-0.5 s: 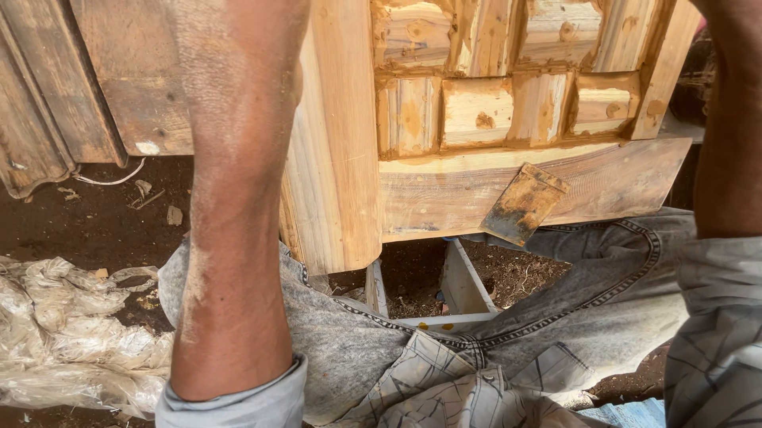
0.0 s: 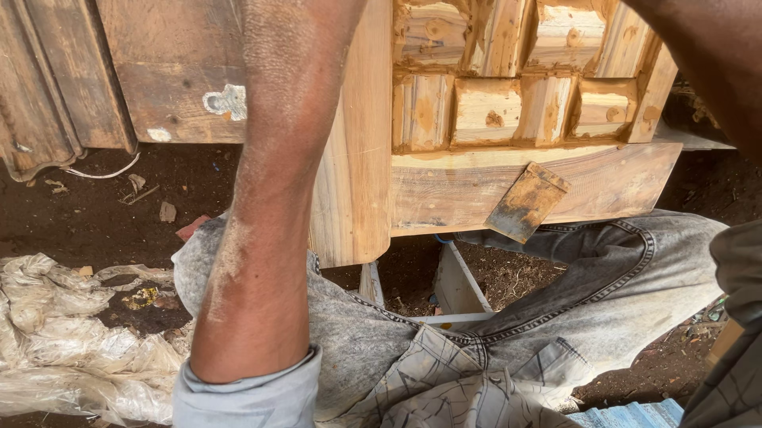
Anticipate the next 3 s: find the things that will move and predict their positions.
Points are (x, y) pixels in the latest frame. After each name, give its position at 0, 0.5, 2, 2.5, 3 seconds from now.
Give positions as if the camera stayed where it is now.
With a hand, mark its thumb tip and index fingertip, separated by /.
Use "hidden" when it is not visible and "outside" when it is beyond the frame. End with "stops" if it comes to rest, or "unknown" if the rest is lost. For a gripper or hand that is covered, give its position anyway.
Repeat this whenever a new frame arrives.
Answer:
left hand: outside outside outside/(432, 5) unknown

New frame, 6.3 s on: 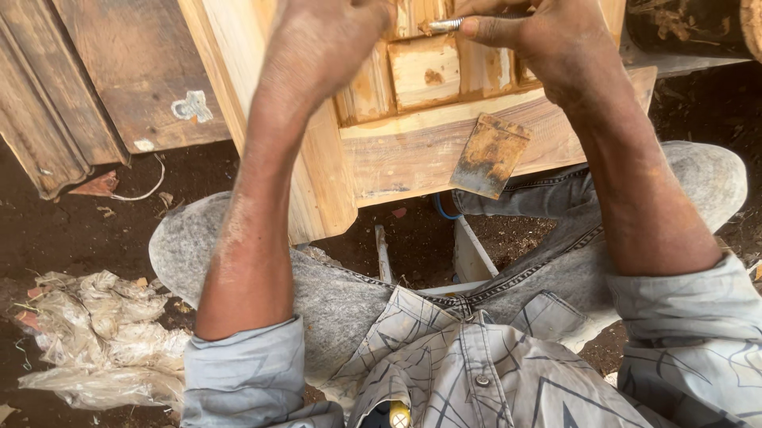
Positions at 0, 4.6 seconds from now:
small metal chisel-like tool: (454, 25) (489, 73)
left hand: (390, 23)/outside outside
right hand: (461, 28)/(467, 16) (502, 76)/(502, 62)

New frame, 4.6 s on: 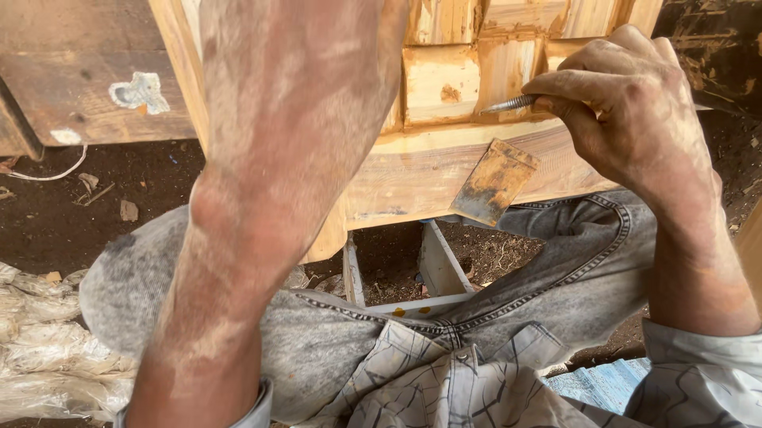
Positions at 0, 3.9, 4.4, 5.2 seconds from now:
small metal chisel-like tool: (522, 102) (557, 39) (528, 16) outside
right hand: (537, 108)/(538, 92) (564, 54)/(566, 42) (577, 3)/(564, 20) (494, 12)/(493, 2)

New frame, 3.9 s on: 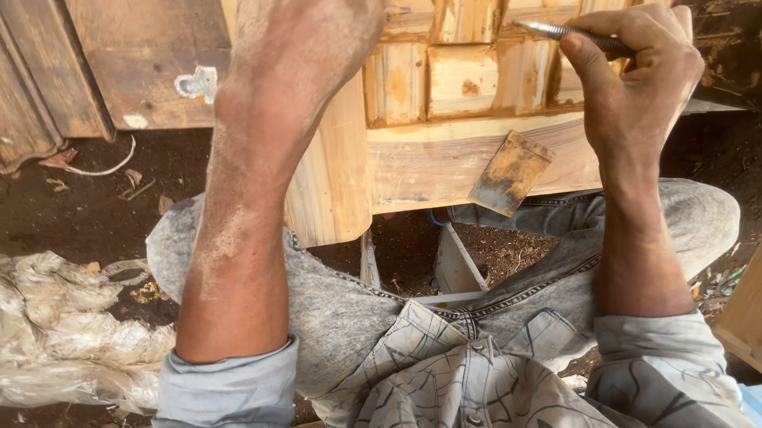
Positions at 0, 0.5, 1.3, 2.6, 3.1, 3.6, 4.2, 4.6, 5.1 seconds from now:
small metal chisel-like tool: (564, 34) (538, 15) outside hidden hidden outside outside outside outside
right hand: (571, 47)/(573, 37) (584, 6)/(572, 21) (507, 14)/(506, 5) unknown

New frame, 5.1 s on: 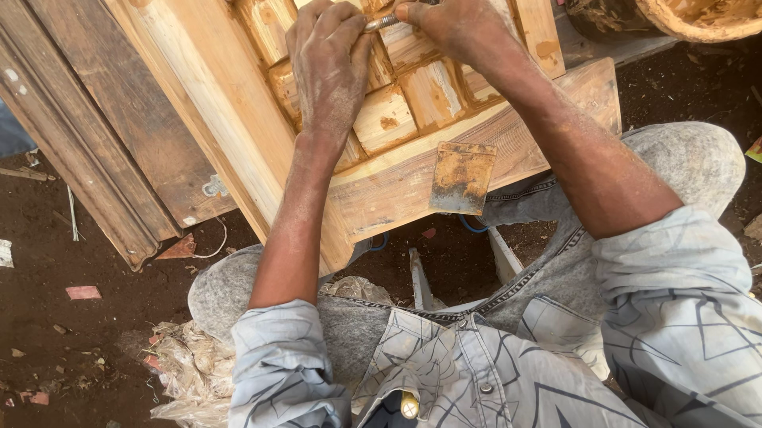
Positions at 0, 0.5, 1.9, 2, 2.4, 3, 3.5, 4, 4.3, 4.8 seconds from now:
small metal chisel-like tool: (388, 20) (442, 42) outside outside outside hidden hidden (414, 81) (409, 77) hidden
left hand: (372, 29)/(364, 19) outside (248, 36)/(233, 18) (241, 37)/(235, 30) (235, 35)/(238, 56) (273, 57)/(287, 69) (287, 42)/(277, 36) (386, 80)/(386, 64) (299, 39)/(300, 24) outside
right hand: (403, 16)/(419, 20) (456, 42)/(454, 46) outside outside (444, 2)/(448, 3) outside outside (421, 92)/(419, 64) (418, 83)/(418, 76) (406, 116)/(407, 106)

